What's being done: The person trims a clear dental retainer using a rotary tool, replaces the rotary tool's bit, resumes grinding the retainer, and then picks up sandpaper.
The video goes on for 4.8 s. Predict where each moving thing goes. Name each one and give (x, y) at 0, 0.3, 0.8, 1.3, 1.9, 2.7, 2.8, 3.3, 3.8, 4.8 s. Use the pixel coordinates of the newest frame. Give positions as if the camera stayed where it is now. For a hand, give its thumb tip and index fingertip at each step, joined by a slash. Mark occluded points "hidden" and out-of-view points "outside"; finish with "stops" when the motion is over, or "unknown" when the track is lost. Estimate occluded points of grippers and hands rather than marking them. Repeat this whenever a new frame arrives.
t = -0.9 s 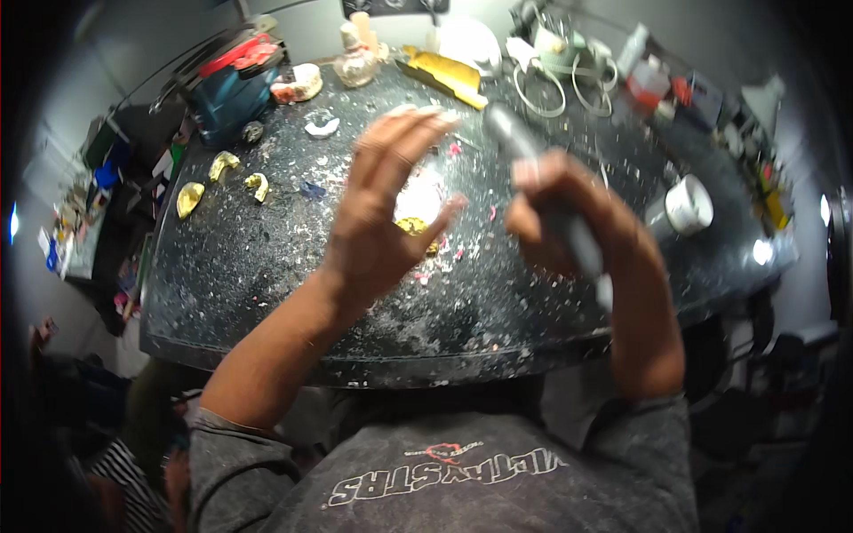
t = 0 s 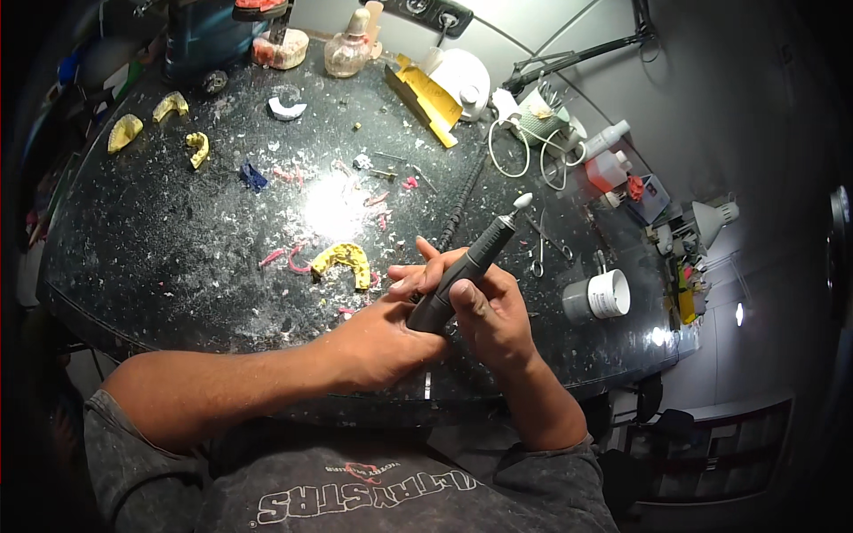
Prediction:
dark grey rotary tool handpiece: (461, 274) (446, 249) (439, 244) (416, 219) (429, 238) (423, 239) (422, 240) (408, 221) (417, 239) (434, 238)
silver oval grinding bit: (521, 203) (496, 177) (442, 187) (408, 194) stops
thin brown-tipped mandrel bit: (382, 173) (382, 173) (382, 173) (472, 138) (513, 165) (491, 167) (484, 167) (458, 133) (477, 157) (498, 161)
left hand: (453, 343)/(434, 353) (448, 315)/(423, 327) (443, 251)/(441, 321) (425, 243)/(436, 245) (438, 270)/(443, 260) (433, 265)/(429, 274) (432, 267)/(425, 281) (435, 267)/(416, 264) (428, 286)/(420, 280) (436, 298)/(428, 289)
right hand: (459, 294)/(426, 291) (508, 185)/(449, 177) (413, 181)/(428, 170) (481, 125)/(474, 115) (525, 140)/(507, 130) (496, 144)/(477, 154) (495, 147)/(475, 156) (407, 217)/(442, 239) (464, 200)/(488, 216) (550, 138)/(522, 151)

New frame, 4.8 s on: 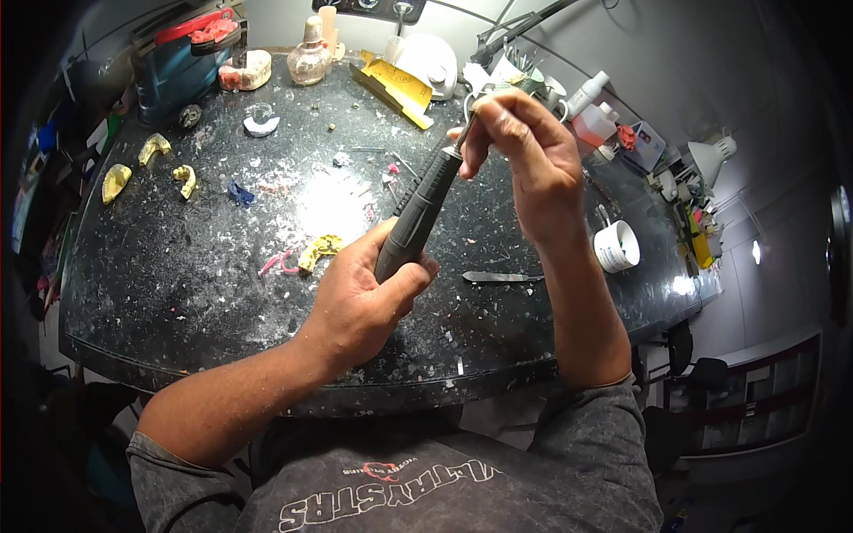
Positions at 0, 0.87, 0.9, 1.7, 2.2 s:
dark grey rotary tool handpiece: (417, 217) (434, 290) stops
thin brown-tipped mandrel bit: (465, 131) (512, 318) stops
curled yellow sandpaper sheet: (395, 89) (396, 87) (397, 88) (281, 85) (252, 146)
left hand: (426, 275)/(417, 268) (451, 400)/(473, 361) (455, 448)/(482, 404) (283, 142)/(311, 120) (277, 151)/(298, 145)
right hand: (505, 96)/(481, 115) (417, 95)/(424, 94) (420, 91)/(426, 91) (355, 124)/(338, 112) (534, 200)/(551, 196)

